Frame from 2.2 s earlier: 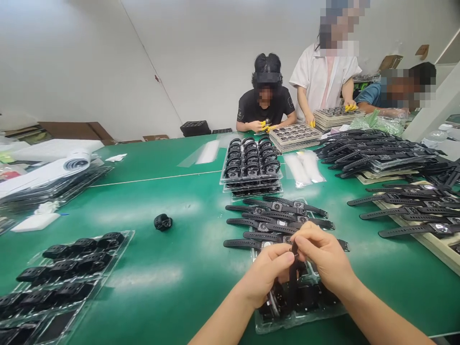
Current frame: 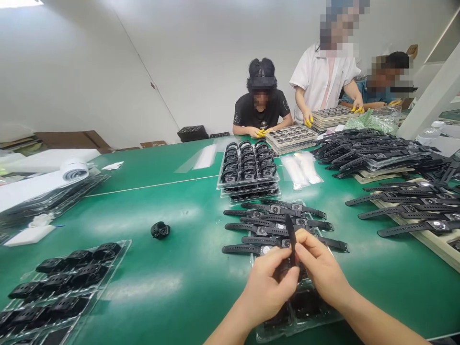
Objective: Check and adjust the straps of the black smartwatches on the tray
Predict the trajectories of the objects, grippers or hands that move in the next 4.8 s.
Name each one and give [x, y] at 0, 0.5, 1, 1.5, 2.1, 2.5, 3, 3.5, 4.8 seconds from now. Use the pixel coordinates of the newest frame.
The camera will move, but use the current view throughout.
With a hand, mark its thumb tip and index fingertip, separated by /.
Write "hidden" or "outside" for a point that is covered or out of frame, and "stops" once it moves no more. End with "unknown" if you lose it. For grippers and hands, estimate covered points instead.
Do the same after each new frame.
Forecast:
black smartwatch: [290, 264] [289, 259] [291, 261] [296, 262] [284, 259] [289, 257] [291, 258] [286, 261] [283, 257]
left hand: [295, 268]/[299, 266] [289, 264]/[293, 254] [289, 272]/[299, 265] [293, 268]/[298, 266] [291, 261]/[292, 246] [287, 257]/[288, 246] [291, 263]/[287, 247] [289, 261]/[286, 244] [284, 255]/[281, 244]
right hand: [296, 244]/[293, 256] [289, 242]/[288, 250] [292, 244]/[288, 251] [296, 259]/[279, 249] [292, 252]/[282, 239] [299, 245]/[290, 232] [302, 249]/[292, 246] [294, 253]/[285, 252] [287, 251]/[279, 250]

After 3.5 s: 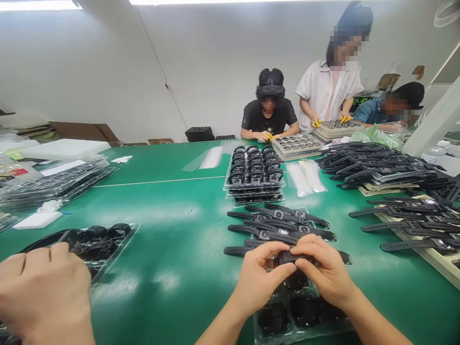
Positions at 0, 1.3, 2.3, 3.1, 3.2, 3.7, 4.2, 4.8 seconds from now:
black smartwatch: [291, 265] [289, 262] [295, 266] [303, 274] [303, 276] [306, 275] [307, 278] [328, 272]
left hand: [294, 266]/[291, 249] [289, 260]/[285, 249] [293, 258]/[291, 246] [290, 265]/[296, 263] [289, 264]/[297, 264] [289, 271]/[294, 274] [277, 282]/[280, 283] [237, 250]/[256, 257]
right hand: [298, 259]/[291, 256] [292, 255]/[284, 254] [301, 252]/[287, 242] [294, 254]/[287, 252] [293, 255]/[285, 254] [292, 267]/[285, 264] [298, 266]/[296, 273] [327, 271]/[318, 265]

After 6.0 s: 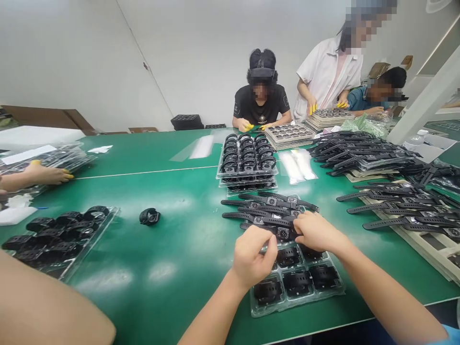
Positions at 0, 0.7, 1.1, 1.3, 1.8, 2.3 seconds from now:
black smartwatch: [268, 233] [289, 265] [298, 265] [280, 271] [284, 256] [291, 248]
left hand: [272, 237]/[277, 249] [293, 272]/[289, 224] [288, 242]/[290, 233] [291, 245]/[294, 257] [279, 236]/[286, 228] [296, 254]/[296, 247]
right hand: [299, 238]/[302, 237] [298, 234]/[302, 235] [298, 224]/[304, 208] [291, 232]/[293, 207] [294, 231]/[289, 225] [287, 235]/[285, 235]

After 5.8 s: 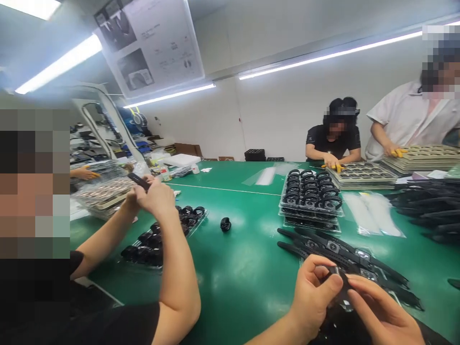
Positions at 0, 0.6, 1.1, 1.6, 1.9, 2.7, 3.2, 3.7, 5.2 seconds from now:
black smartwatch: [339, 290] [341, 289] [360, 314] [369, 326] [369, 325] [360, 320] [349, 292] [361, 290] [338, 283]
left hand: [342, 279]/[333, 272] [348, 283]/[347, 275] [374, 317]/[366, 322] [380, 324]/[382, 337] [377, 319]/[382, 344] [362, 305]/[371, 326] [352, 294]/[360, 282] [353, 301]/[366, 295] [339, 269]/[330, 267]
right hand: [348, 297]/[343, 282] [346, 293]/[343, 285] [354, 282]/[352, 305] [378, 270]/[367, 273] [386, 266]/[372, 266] [363, 276]/[356, 292] [352, 286]/[349, 285] [364, 277]/[354, 287] [351, 289]/[332, 262]

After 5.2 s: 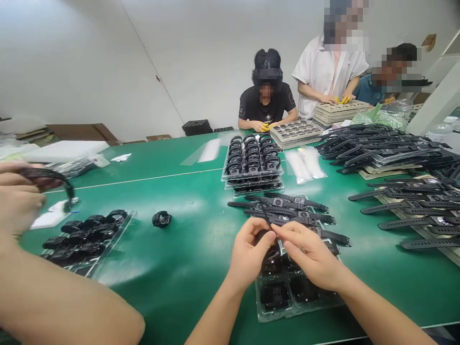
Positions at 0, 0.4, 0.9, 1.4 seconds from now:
black smartwatch: [274, 243] [277, 252] [287, 247] [287, 247]
left hand: [274, 231]/[268, 231] [283, 238]/[278, 233] [285, 241]/[284, 227] [282, 229]/[286, 231]
right hand: [285, 244]/[268, 227] [284, 247]/[277, 242] [291, 232]/[290, 215] [305, 220]/[286, 213]

